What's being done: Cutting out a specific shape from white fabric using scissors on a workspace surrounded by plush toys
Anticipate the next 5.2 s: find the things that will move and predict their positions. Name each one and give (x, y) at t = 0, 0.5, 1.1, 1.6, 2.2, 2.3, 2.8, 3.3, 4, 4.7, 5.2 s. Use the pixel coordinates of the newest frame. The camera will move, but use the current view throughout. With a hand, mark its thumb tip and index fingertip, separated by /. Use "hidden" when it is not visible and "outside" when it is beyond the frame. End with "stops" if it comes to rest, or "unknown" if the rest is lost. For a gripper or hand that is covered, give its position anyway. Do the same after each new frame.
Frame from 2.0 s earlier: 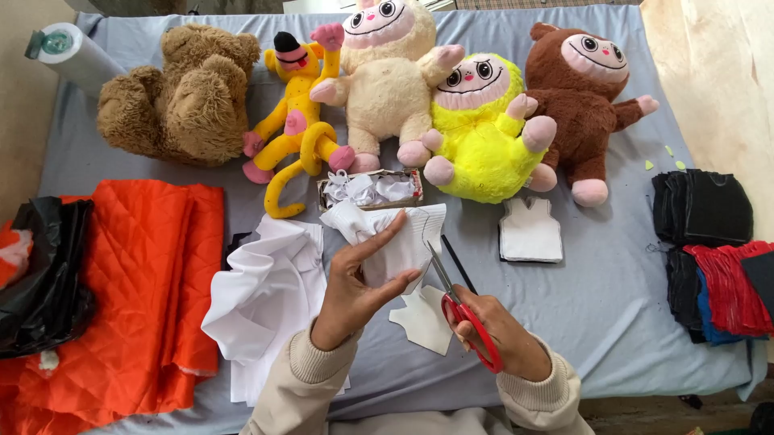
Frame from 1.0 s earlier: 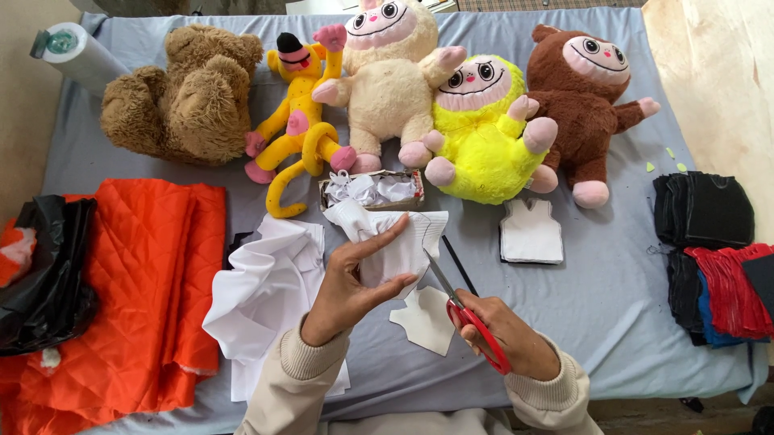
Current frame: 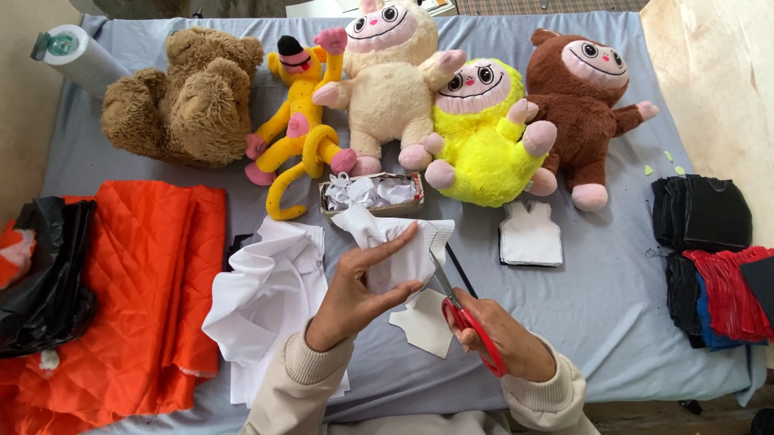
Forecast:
small white ribbed fabric piece: (398, 249) (401, 251) (403, 253) (402, 253) (398, 254) (398, 254) (403, 263) stops
left hand: (425, 286)/(417, 227) (429, 292)/(423, 232) (432, 293)/(422, 231) (439, 287)/(416, 232) (438, 283)/(409, 235) (437, 283)/(409, 235) (428, 279)/(410, 240) (433, 283)/(411, 245) stops
right hand: (462, 327)/(459, 330) (458, 324)/(454, 332) (452, 322)/(454, 328) (464, 330)/(444, 328) (458, 325)/(437, 326) (458, 325)/(438, 326) (459, 334)/(419, 311) (455, 328)/(420, 317) (457, 331)/(428, 330) (455, 326)/(424, 322) (453, 326)/(424, 320)

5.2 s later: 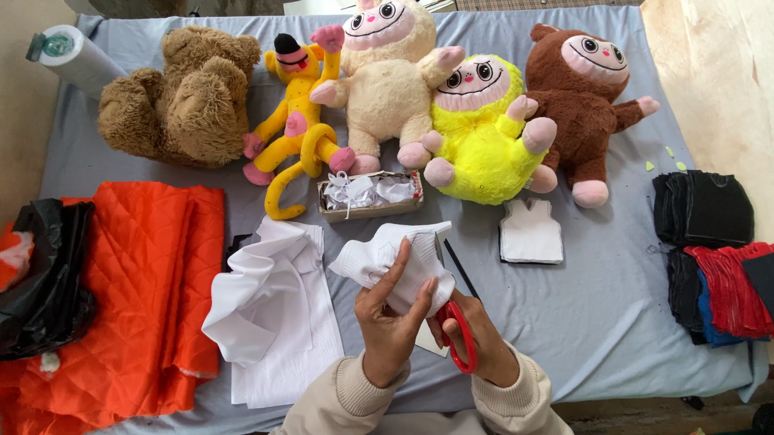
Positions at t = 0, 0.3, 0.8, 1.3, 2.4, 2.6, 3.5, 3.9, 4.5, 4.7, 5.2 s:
small white ribbed fabric piece: (400, 263) (401, 264) (402, 266) (391, 249) (401, 251) (402, 253) (400, 247) (396, 246) (395, 245) (395, 245) (396, 252)
left hand: (434, 282)/(409, 244) (434, 283)/(409, 246) (436, 284)/(410, 246) (422, 268)/(407, 238) (431, 281)/(416, 240) (433, 282)/(417, 241) (420, 276)/(411, 233) (421, 276)/(414, 232) (418, 273)/(416, 228) (417, 273)/(417, 228) (412, 267)/(412, 220)
right hand: (450, 323)/(423, 318) (447, 324)/(426, 324) (447, 324)/(428, 325) (461, 337)/(433, 332) (466, 327)/(438, 324) (466, 328)/(437, 325) (467, 329)/(445, 327) (467, 332)/(447, 331) (464, 330)/(449, 331) (464, 327)/(449, 330) (448, 319)/(450, 327)

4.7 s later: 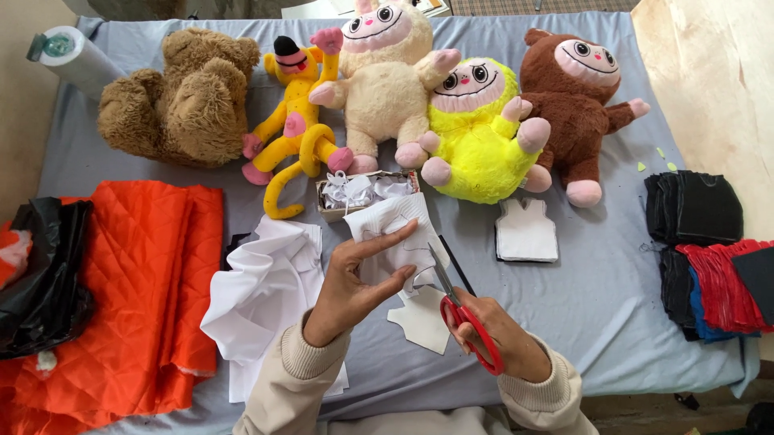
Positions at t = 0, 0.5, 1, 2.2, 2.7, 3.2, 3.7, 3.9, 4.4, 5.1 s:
red-handled scissors: (457, 307) (458, 304) (447, 291) (437, 304) (438, 305) (448, 302) (450, 304) (448, 303) stops
small white ribbed fabric piece: (395, 242) (396, 249) (397, 240) (403, 231) (392, 224) (401, 235) (402, 238) (402, 237) (398, 236) (392, 233)
left hand: (417, 269)/(416, 225) (412, 264)/(412, 217) (350, 243)/(373, 228) (402, 241)/(400, 218) (410, 248)/(397, 214) (422, 264)/(412, 230) (426, 269)/(416, 234) (425, 268)/(415, 233) (422, 265)/(412, 230) (418, 262)/(408, 226)
right hand: (463, 324)/(448, 328) (447, 317)/(449, 325) (448, 295)/(440, 312) (442, 312)/(427, 326) (450, 326)/(422, 325) (460, 324)/(430, 324) (461, 327)/(431, 322) (458, 325)/(431, 322) (456, 321)/(430, 320) (454, 318)/(426, 308)

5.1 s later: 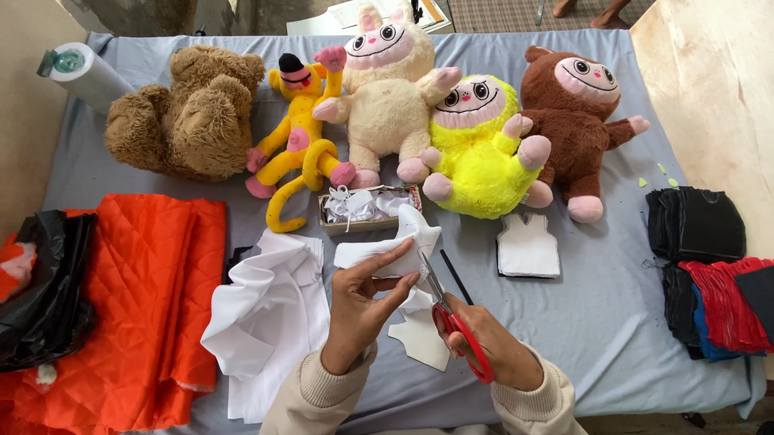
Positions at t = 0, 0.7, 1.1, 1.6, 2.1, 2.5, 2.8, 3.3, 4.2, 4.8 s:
left hand: (419, 278)/(409, 242) (419, 277)/(409, 239) (418, 277)/(411, 238) (417, 276)/(410, 237) (419, 275)/(409, 233) (417, 277)/(408, 235) (417, 277)/(408, 233) (423, 290)/(415, 242) stops
right hand: (454, 335)/(426, 324) (456, 333)/(429, 330) (454, 333)/(435, 330) (458, 333)/(444, 335) (461, 334)/(444, 335) (461, 336)/(452, 340) (457, 331)/(442, 335) (460, 342)/(427, 325) (453, 340)/(434, 333) (446, 334)/(428, 331)

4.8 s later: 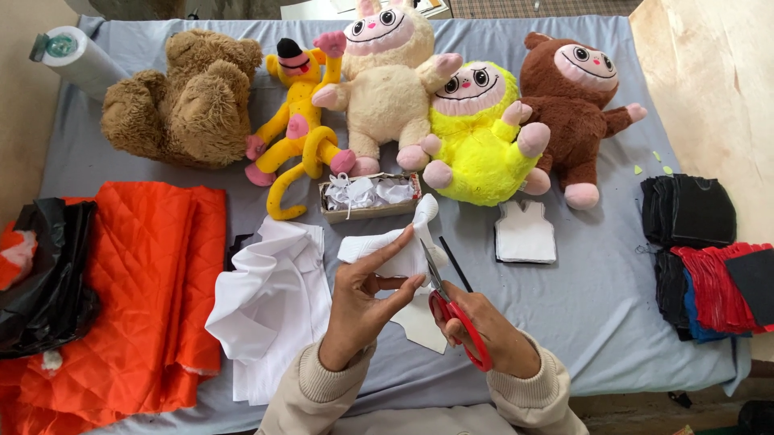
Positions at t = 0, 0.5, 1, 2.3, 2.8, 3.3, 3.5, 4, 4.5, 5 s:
small white ribbed fabric piece: (397, 248) (394, 250) (392, 251) (402, 256) (399, 262) (398, 264) (391, 274) (387, 258) stops
left hand: (424, 278)/(411, 230) (423, 280)/(408, 232) (423, 278)/(404, 233) (408, 274)/(383, 240) (405, 287)/(380, 256) (365, 250)/(373, 218) (372, 268)/(393, 231) (395, 273)/(393, 231) (405, 283)/(389, 241) (407, 281)/(389, 239)
right hand: (448, 317)/(428, 315) (449, 322)/(418, 310) (449, 322)/(423, 319) (455, 318)/(433, 320) (447, 319)/(428, 328) (448, 324)/(437, 335) (449, 329)/(423, 330) (456, 321)/(448, 334) (458, 320)/(442, 329) (458, 321)/(442, 327)

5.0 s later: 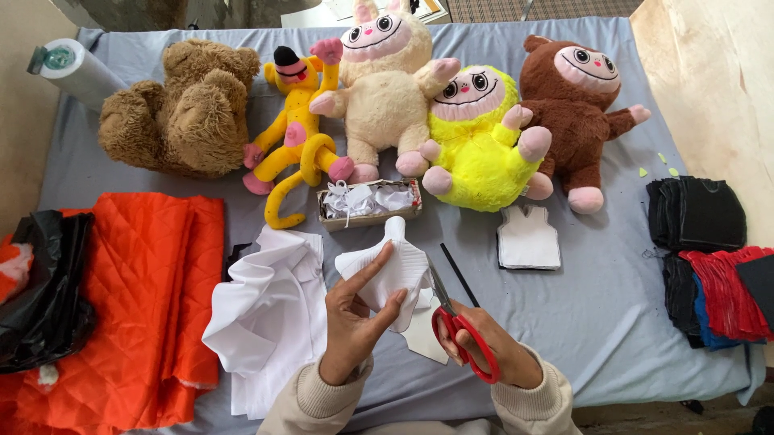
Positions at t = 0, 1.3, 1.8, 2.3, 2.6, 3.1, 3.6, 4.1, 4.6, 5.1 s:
small white ribbed fabric piece: (386, 272) (392, 278) (400, 274) (401, 287) (402, 291) (402, 287) (397, 285) (392, 280) stops
left hand: (406, 292)/(387, 249) (417, 298)/(388, 258) (400, 298)/(379, 264) (394, 292)/(403, 284) (393, 287)/(404, 270) (393, 292)/(404, 267) (377, 273)/(396, 258) (409, 284)/(398, 254) (411, 283)/(400, 247) (412, 283)/(400, 246)
right hand: (459, 333)/(444, 338) (462, 330)/(440, 335) (462, 328)/(447, 337) (459, 335)/(446, 343) (455, 341)/(423, 340) (460, 348)/(448, 354) (459, 351)/(451, 354) (454, 340)/(442, 348) (456, 342)/(422, 332) (452, 336)/(420, 325)

